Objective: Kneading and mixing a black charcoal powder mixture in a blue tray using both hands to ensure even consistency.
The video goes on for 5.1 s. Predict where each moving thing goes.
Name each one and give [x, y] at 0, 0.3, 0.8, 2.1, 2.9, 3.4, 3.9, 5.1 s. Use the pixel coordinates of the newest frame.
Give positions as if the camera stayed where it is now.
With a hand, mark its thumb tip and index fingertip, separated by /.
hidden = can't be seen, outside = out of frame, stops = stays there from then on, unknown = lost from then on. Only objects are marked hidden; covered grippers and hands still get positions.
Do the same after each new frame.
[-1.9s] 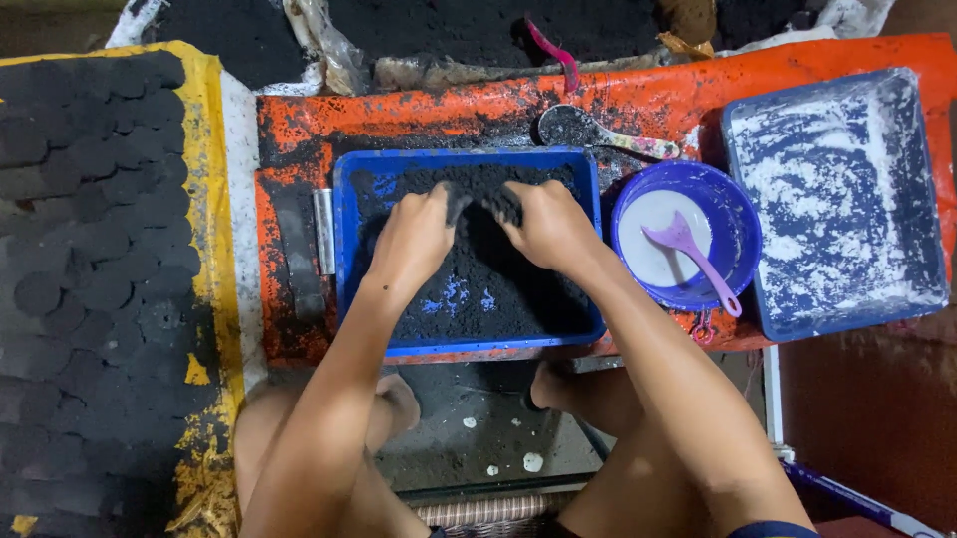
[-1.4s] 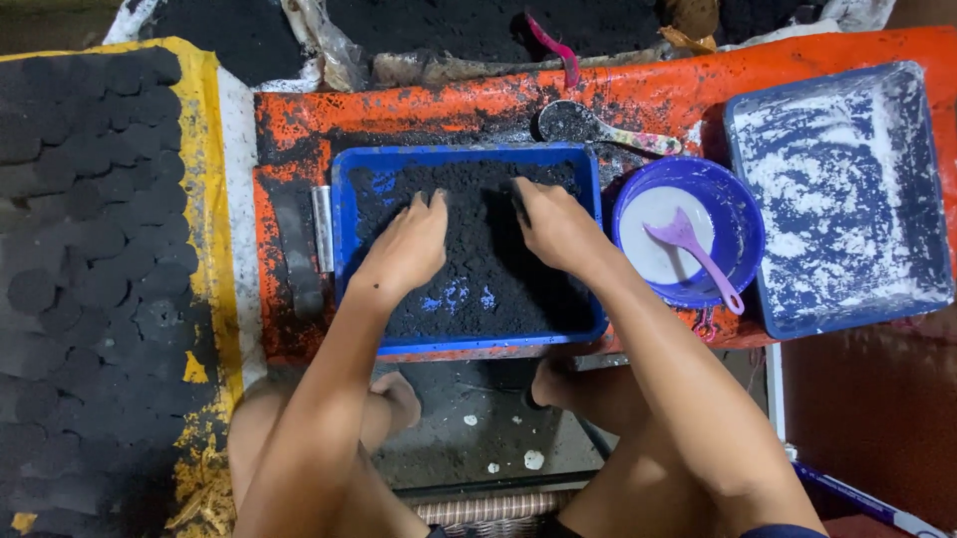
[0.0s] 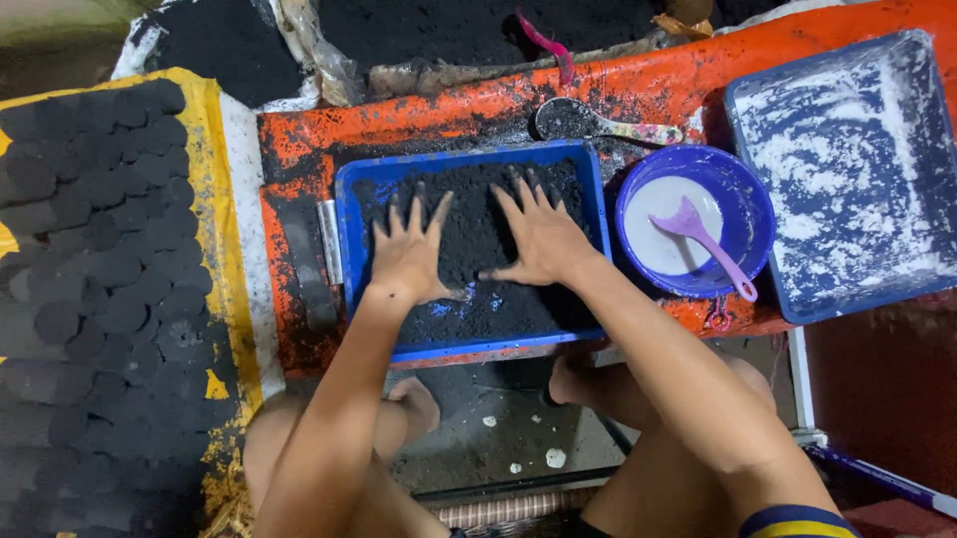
black charcoal powder mixture: [473, 251] [473, 257] [473, 255] [478, 253] [468, 258] [472, 261] [465, 261] [451, 260]
left hand: [460, 297]/[445, 196] [448, 269]/[450, 215] [447, 236]/[443, 241] [433, 237]/[428, 202] [432, 264]/[416, 214] [463, 302]/[424, 231] [452, 313]/[430, 229] [403, 254]/[404, 224]
right hand: [483, 276]/[489, 188] [491, 275]/[479, 237] [485, 224]/[508, 240] [541, 199]/[528, 199] [486, 285]/[517, 210] [475, 267]/[521, 214] [486, 297]/[546, 264] [497, 246]/[542, 209]

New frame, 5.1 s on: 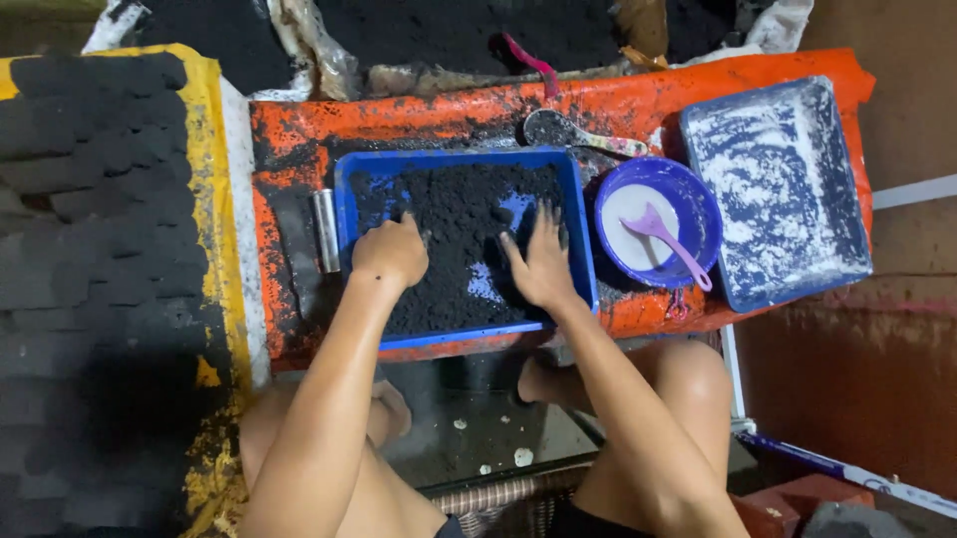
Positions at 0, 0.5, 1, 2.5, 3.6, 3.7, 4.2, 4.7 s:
black charcoal powder mixture: [453, 250] [438, 248] [432, 246] [426, 255] stops
left hand: [406, 243]/[403, 216] [415, 229]/[400, 202] [395, 222]/[388, 189] [379, 214]/[377, 192] [402, 205]/[390, 191] [403, 206]/[392, 194] [423, 232]/[426, 207] [414, 238]/[416, 206]
right hand: [502, 235]/[539, 204] [509, 193]/[537, 171] [446, 206]/[477, 162] [449, 198]/[452, 219] [432, 233]/[431, 194] [455, 217]/[455, 173] [541, 263]/[547, 251] [486, 313]/[497, 311]

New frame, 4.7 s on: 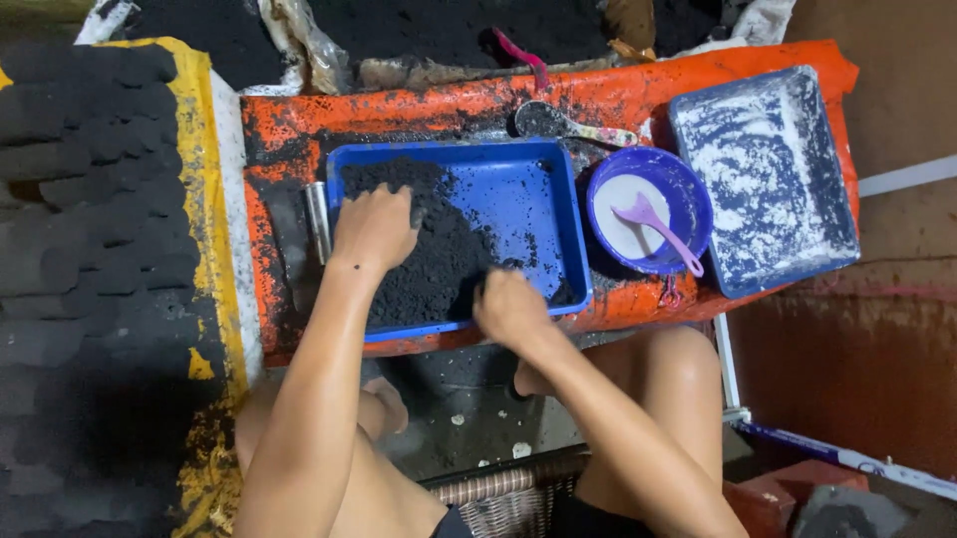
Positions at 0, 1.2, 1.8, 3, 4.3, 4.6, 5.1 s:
left hand: [405, 224]/[406, 193] [398, 212]/[386, 180] [394, 205]/[387, 178] [388, 211]/[388, 188] [380, 225]/[381, 189] [377, 218]/[384, 210] [384, 212]/[391, 215]
right hand: [479, 299]/[491, 298] [397, 241]/[441, 190] [404, 259]/[418, 209] [427, 226]/[430, 225] [443, 194]/[428, 180] [448, 195]/[442, 194] [443, 208]/[429, 196]

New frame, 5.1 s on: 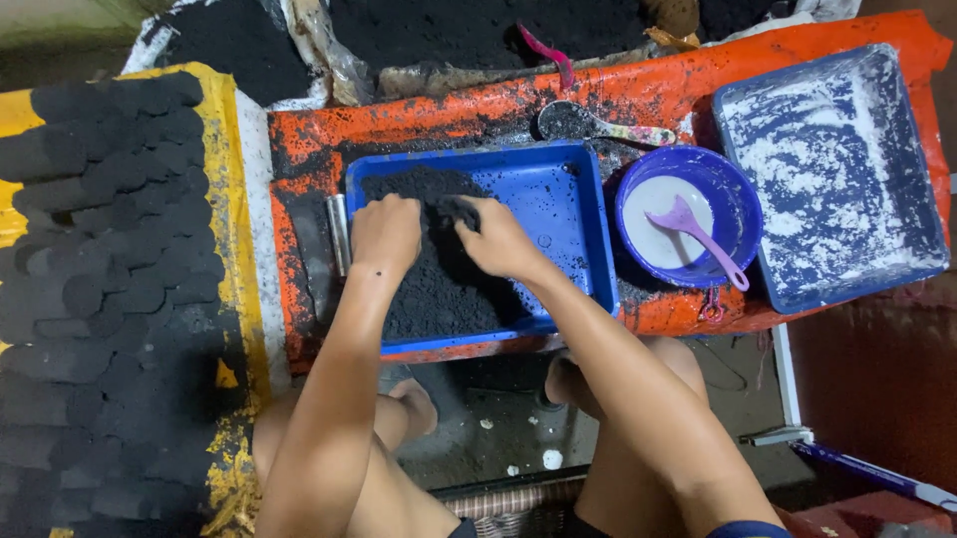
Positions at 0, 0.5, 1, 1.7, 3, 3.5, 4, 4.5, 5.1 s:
left hand: [399, 225]/[406, 228] [392, 214]/[397, 229] [393, 211]/[397, 206] [384, 218]/[386, 227] [390, 232]/[385, 209] stops
right hand: [454, 223]/[442, 210] [435, 338]/[430, 238] [441, 287]/[437, 269] [446, 210]/[438, 242] [461, 214]/[455, 216] [463, 206]/[451, 213] [463, 216]/[456, 218] [454, 253]/[445, 232] [482, 262]/[472, 241]

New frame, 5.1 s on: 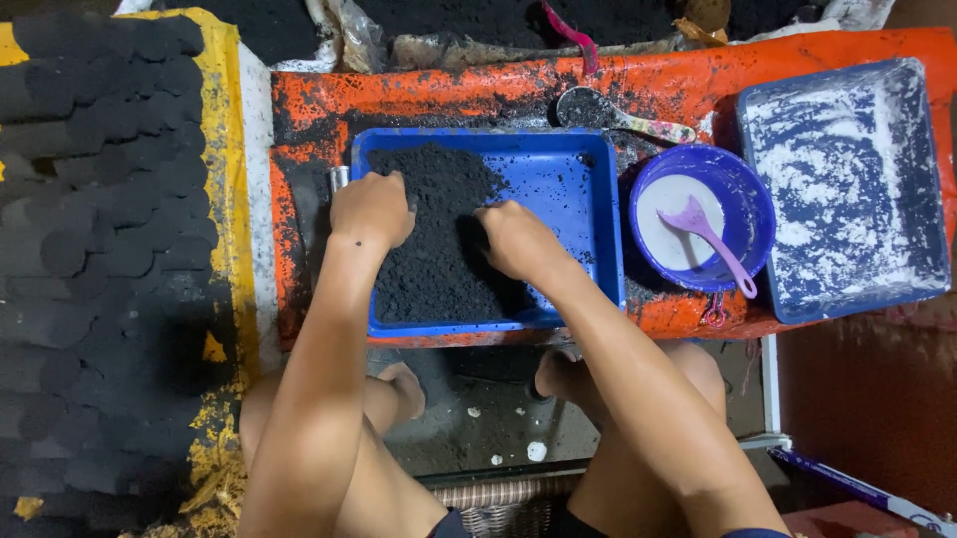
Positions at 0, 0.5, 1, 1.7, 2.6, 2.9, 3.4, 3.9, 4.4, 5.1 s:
right hand: [491, 249]/[481, 226] [491, 244]/[485, 233] [480, 218]/[481, 230] [439, 274]/[430, 250] [457, 241]/[450, 224] [451, 257]/[444, 240] [419, 278]/[411, 272] [475, 268]/[469, 244] [435, 287]/[417, 219] [457, 221]/[455, 221]

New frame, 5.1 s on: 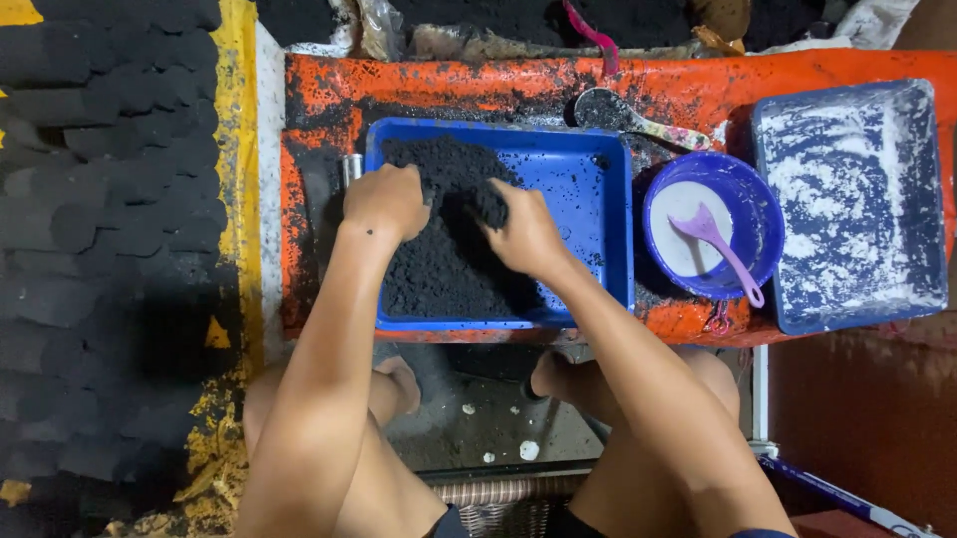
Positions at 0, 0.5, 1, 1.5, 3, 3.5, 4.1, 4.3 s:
right hand: [475, 216]/[474, 216] [483, 207]/[477, 204] [480, 200]/[488, 203] [496, 202]/[492, 199] [456, 206]/[467, 168] [580, 265]/[584, 263] [503, 294]/[522, 291] [453, 259]/[487, 221]

